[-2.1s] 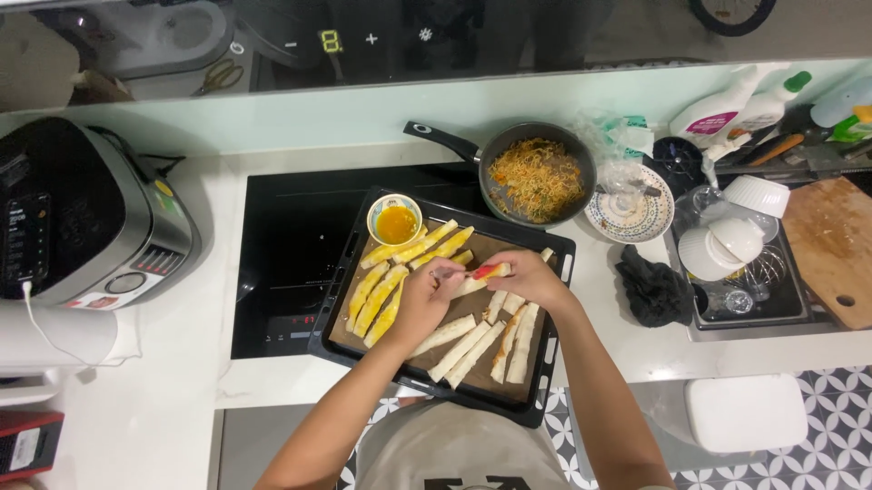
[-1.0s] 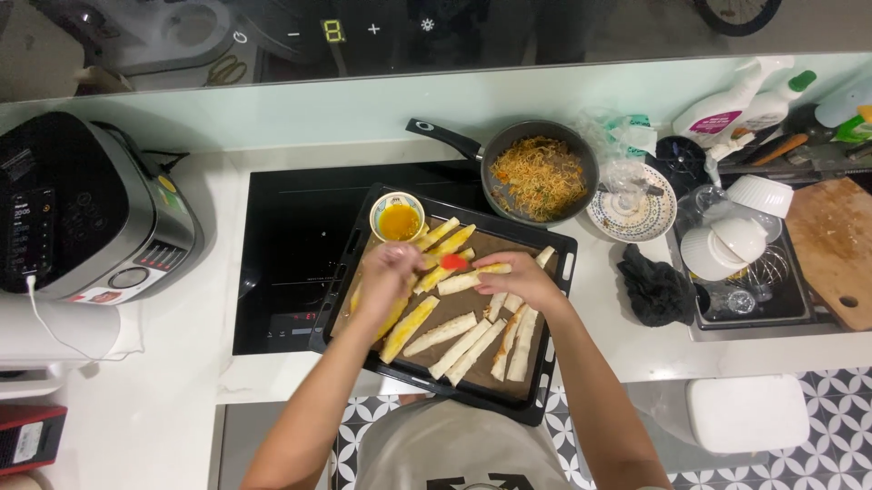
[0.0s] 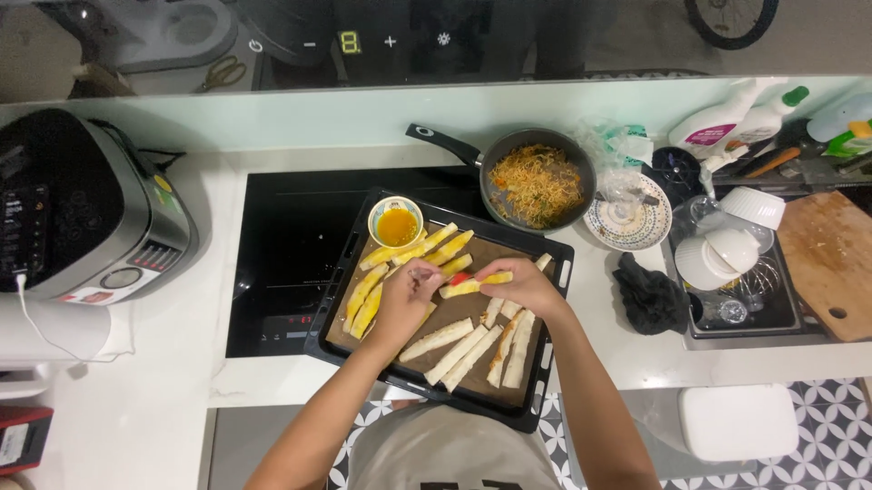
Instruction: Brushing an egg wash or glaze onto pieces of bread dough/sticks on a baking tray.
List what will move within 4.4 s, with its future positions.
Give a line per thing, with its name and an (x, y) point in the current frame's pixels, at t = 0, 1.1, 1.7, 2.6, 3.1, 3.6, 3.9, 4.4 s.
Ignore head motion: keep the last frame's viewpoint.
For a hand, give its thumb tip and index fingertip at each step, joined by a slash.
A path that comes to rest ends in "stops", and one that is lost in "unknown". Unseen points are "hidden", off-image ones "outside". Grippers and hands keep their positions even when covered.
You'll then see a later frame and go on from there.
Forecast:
red silicone pastry brush: (441, 278) (454, 279) (436, 283) (374, 227) (463, 279) (473, 290) (469, 292) (459, 296)
rolled bread stick: (492, 310) (492, 310) (492, 310) (489, 303) (490, 287) stops
left hand: (440, 277)/(439, 276) (459, 272)/(455, 268) (439, 277)/(435, 277) (352, 218)/(365, 226) (446, 272)/(451, 279) (473, 284)/(470, 284) (469, 286)/(463, 284) (462, 289)/(455, 288)
right hand: (483, 290)/(479, 282) (485, 291)/(479, 271) (483, 284)/(476, 269) (517, 290)/(509, 280) (503, 290)/(503, 278) (499, 289)/(492, 276) stops

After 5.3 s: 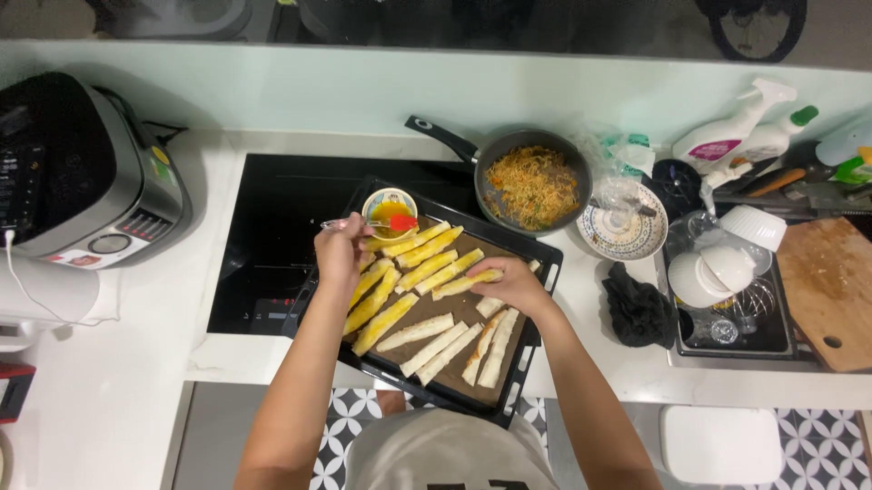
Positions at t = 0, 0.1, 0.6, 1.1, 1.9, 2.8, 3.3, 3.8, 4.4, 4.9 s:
red silicone pastry brush: (373, 223) (396, 246) (460, 280) (368, 214) (375, 226) (492, 282) (434, 277) (374, 222) (450, 294) (463, 287)
rolled bread stick: (492, 304) (492, 304) (492, 304) (505, 292) (493, 293) stops
left hand: (357, 214)/(362, 224) (378, 235)/(383, 246) (464, 275)/(462, 272) (372, 210)/(367, 209) (348, 221)/(361, 226) (490, 285)/(489, 279) (440, 273)/(441, 279) (368, 214)/(369, 220) (439, 288)/(439, 290) (459, 285)/(455, 285)
right hand: (472, 289)/(468, 277) (471, 289)/(466, 278) (471, 288)/(463, 274) (523, 285)/(497, 269) (505, 298)/(499, 278) (496, 295)/(491, 281) stops

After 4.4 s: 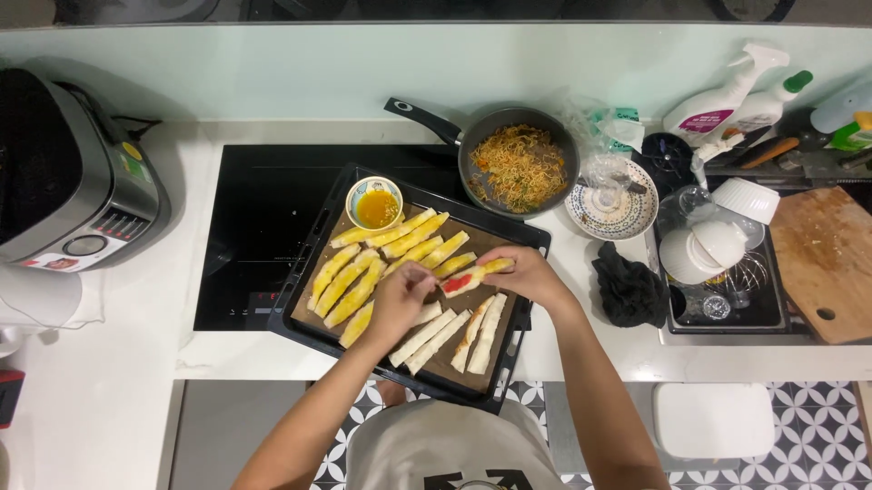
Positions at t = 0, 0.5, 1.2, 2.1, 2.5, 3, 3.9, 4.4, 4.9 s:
red silicone pastry brush: (437, 283) (450, 276) (377, 225) (433, 278) (436, 288) (464, 268) (360, 216) (363, 240) (398, 312)
rolled bread stick: (426, 313) (426, 313) (426, 313) (426, 313) (426, 313) (426, 313) (372, 324) (379, 323) (385, 316)
left hand: (426, 277)/(427, 279) (445, 274)/(442, 274) (379, 227)/(380, 229) (417, 266)/(422, 274) (439, 285)/(434, 283) (468, 268)/(464, 268) (340, 206)/(355, 215) (334, 231)/(346, 239) (391, 318)/(391, 313)
right hand: (484, 280)/(478, 267) (486, 278)/(478, 264) (489, 281)/(481, 265) (481, 280)/(480, 269) (485, 280)/(484, 270) (484, 280)/(479, 261) (425, 324)/(415, 311) stops

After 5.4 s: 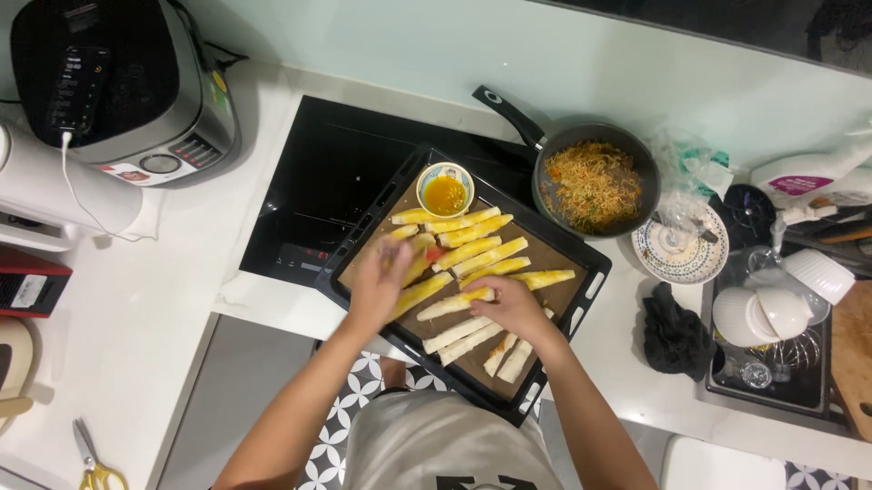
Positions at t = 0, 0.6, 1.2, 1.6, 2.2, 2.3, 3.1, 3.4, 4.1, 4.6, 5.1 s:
red silicone pastry brush: (413, 253) (431, 189) (411, 206) (407, 300) (400, 304) (408, 307) (429, 193) (439, 194) (427, 197) (448, 298) (463, 297)
rolled bread stick: (456, 333) (456, 333) (456, 333) (456, 333) (456, 333) (456, 333) (456, 333) (465, 328) (471, 311) (466, 303) (473, 302)
left hand: (408, 249)/(409, 247) (417, 173)/(427, 185) (380, 195)/(395, 203) (394, 291)/(402, 296) (412, 300)/(410, 299) (422, 300)/(419, 297) (433, 196)/(434, 190) (440, 181)/(442, 189) (397, 188)/(414, 197) (445, 295)/(447, 290) (460, 297)/(459, 291)
right hand: (471, 304)/(464, 291) (469, 304)/(461, 292) (459, 311)/(455, 294) (462, 308)/(457, 293) (459, 313)/(455, 298) (457, 313)/(452, 297) (481, 317)/(482, 302) (488, 325)/(489, 316) (482, 315)/(479, 303) (479, 309)/(473, 293) (483, 308)/(475, 293)

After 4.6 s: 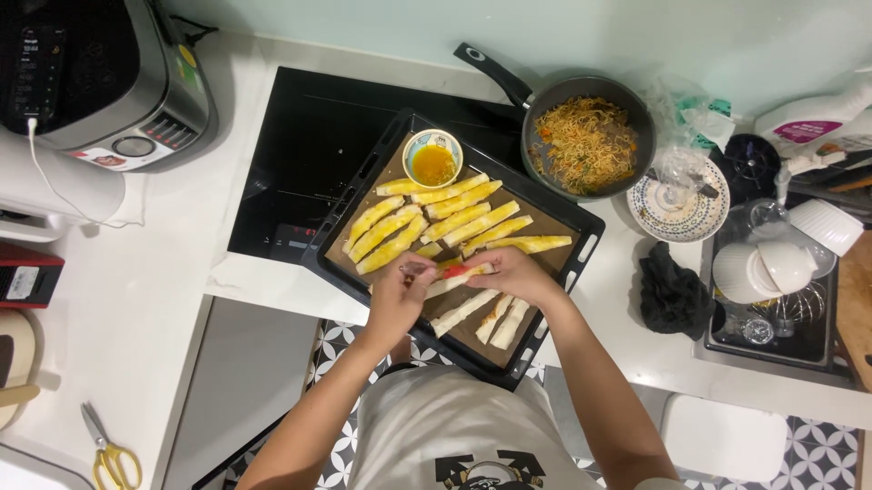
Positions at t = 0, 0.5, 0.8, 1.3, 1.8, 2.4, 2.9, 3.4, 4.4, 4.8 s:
red silicone pastry brush: (435, 274) (450, 273) (436, 283) (427, 163) (417, 161) (416, 242) (442, 280) (425, 288) (427, 169) (418, 167)
left hand: (431, 271)/(433, 267) (446, 272)/(445, 267) (434, 277)/(432, 276) (431, 163)/(429, 160) (398, 149)/(407, 159) (385, 227)/(396, 238) (434, 282)/(437, 278) (428, 287)/(426, 283) (425, 156)/(428, 169) (393, 156)/(406, 161)
right hand: (469, 284)/(463, 269) (473, 283)/(465, 269) (475, 282)/(467, 267) (474, 285)/(475, 272) (472, 284)/(471, 273) (471, 286)/(466, 271) (472, 287)/(465, 272) (472, 286)/(467, 273) (479, 318)/(477, 303) (490, 297)/(490, 285)

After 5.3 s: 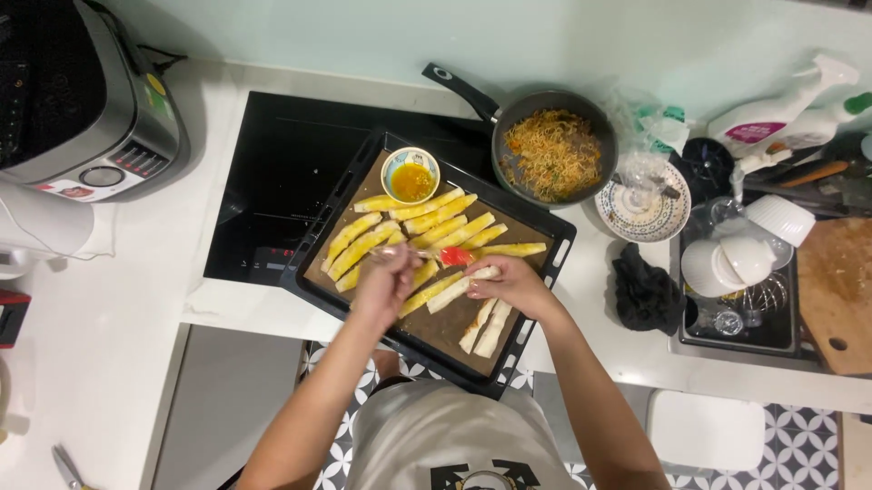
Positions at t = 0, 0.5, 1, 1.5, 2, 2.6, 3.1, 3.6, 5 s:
red silicone pastry brush: (428, 253) (452, 286) (439, 294) (402, 179) (390, 179) (406, 254) (421, 298) (413, 306) (389, 181)
rolled bread stick: (462, 289) (468, 288) (466, 285) (461, 296) (463, 294) (459, 290) (461, 291) (460, 294) (421, 309)
rolled bread stick with sauce stains: (478, 324) (478, 324) (478, 324) (478, 324) (478, 324) (478, 324) (478, 324) (478, 324) (470, 299)
left hand: (402, 246)/(411, 248) (452, 285)/(451, 281) (437, 294)/(436, 291) (408, 180)/(405, 177) (367, 171)/(375, 179) (379, 245)/(393, 249) (424, 290)/(422, 287) (416, 303)/(417, 303) (367, 173)/(380, 180)
right hand: (474, 287)/(468, 274) (474, 293)/(468, 283) (473, 293)/(466, 281) (463, 303)/(469, 290) (462, 303)/(464, 289) (466, 294)/(459, 283) (464, 298)/(456, 286) (471, 300)/(464, 283) (482, 292)/(478, 287)

